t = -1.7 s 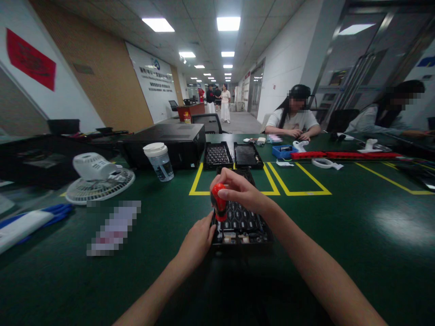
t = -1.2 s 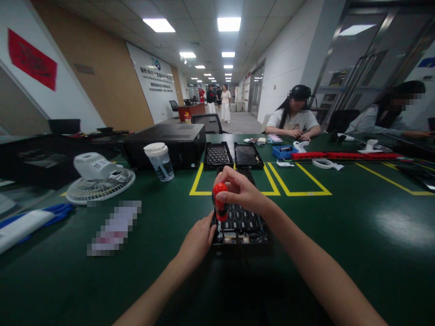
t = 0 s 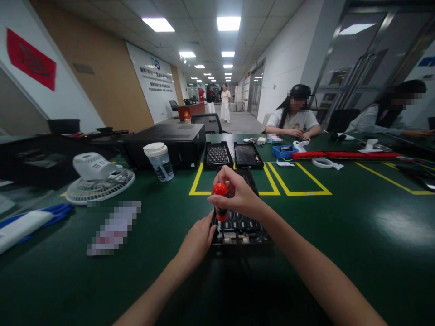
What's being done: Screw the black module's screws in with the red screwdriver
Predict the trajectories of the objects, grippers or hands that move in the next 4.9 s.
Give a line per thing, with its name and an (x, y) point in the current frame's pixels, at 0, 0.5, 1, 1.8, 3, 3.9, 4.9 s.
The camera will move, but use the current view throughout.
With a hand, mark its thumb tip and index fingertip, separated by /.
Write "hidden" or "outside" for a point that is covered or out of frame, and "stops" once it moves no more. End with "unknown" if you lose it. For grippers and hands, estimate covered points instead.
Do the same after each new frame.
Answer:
right hand: (210, 204)/(222, 188) (210, 196)/(226, 188) (210, 196)/(224, 183) (212, 200)/(215, 196) (220, 190)/(220, 191) (216, 201)/(228, 194) (213, 192)/(219, 193)

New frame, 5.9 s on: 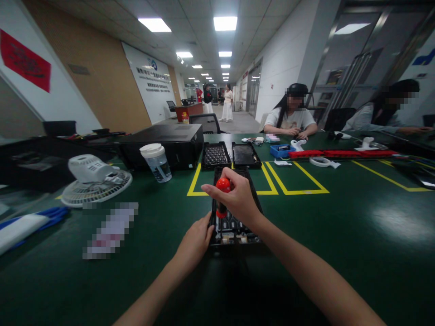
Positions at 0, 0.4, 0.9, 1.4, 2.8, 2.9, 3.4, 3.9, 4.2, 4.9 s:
right hand: (205, 187)/(223, 191) (209, 181)/(228, 189) (229, 172)/(229, 186) (220, 179)/(213, 184) (218, 190)/(208, 195) (216, 192)/(208, 197) (211, 196)/(209, 197) (211, 193)/(224, 192) (206, 195)/(225, 193) (206, 187)/(228, 192)

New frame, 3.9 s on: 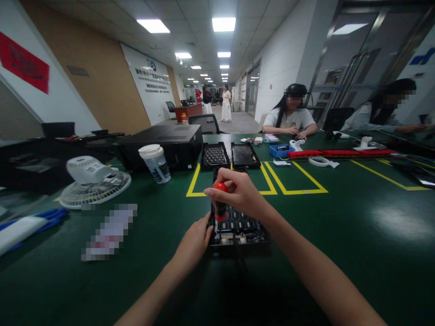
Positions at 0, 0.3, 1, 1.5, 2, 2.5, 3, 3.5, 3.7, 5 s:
right hand: (208, 194)/(221, 193) (203, 195)/(222, 194) (203, 188)/(225, 192) (214, 184)/(222, 194) (217, 177)/(216, 182) (218, 186)/(199, 196) (218, 187)/(208, 197) (215, 185)/(209, 194) (213, 186)/(208, 194) (201, 197)/(217, 193)

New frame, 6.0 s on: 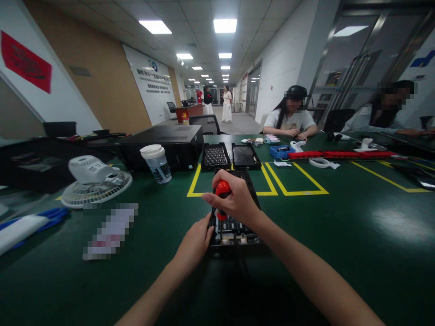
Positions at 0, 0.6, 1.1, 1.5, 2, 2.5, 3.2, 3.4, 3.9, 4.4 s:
right hand: (203, 197)/(215, 191) (209, 187)/(211, 194) (210, 190)/(214, 196) (210, 191)/(220, 194) (208, 193)/(220, 193) (208, 194)/(222, 193) (206, 193)/(225, 192) (206, 192)/(225, 192) (207, 194)/(220, 193) (204, 199)/(194, 195)

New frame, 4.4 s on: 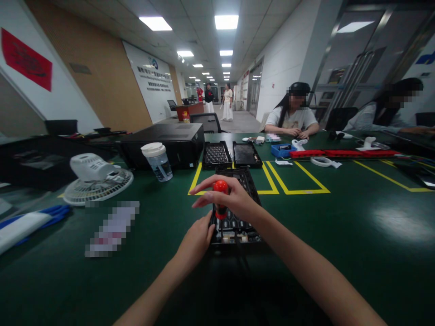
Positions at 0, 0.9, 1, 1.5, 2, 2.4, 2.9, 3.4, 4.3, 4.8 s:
right hand: (207, 196)/(197, 192) (209, 194)/(208, 202) (215, 186)/(207, 201) (216, 182)/(206, 196) (217, 182)/(209, 190) (217, 184)/(214, 190) (217, 187)/(218, 191) (216, 194)/(218, 193) (215, 199)/(222, 194) (213, 199)/(224, 191)

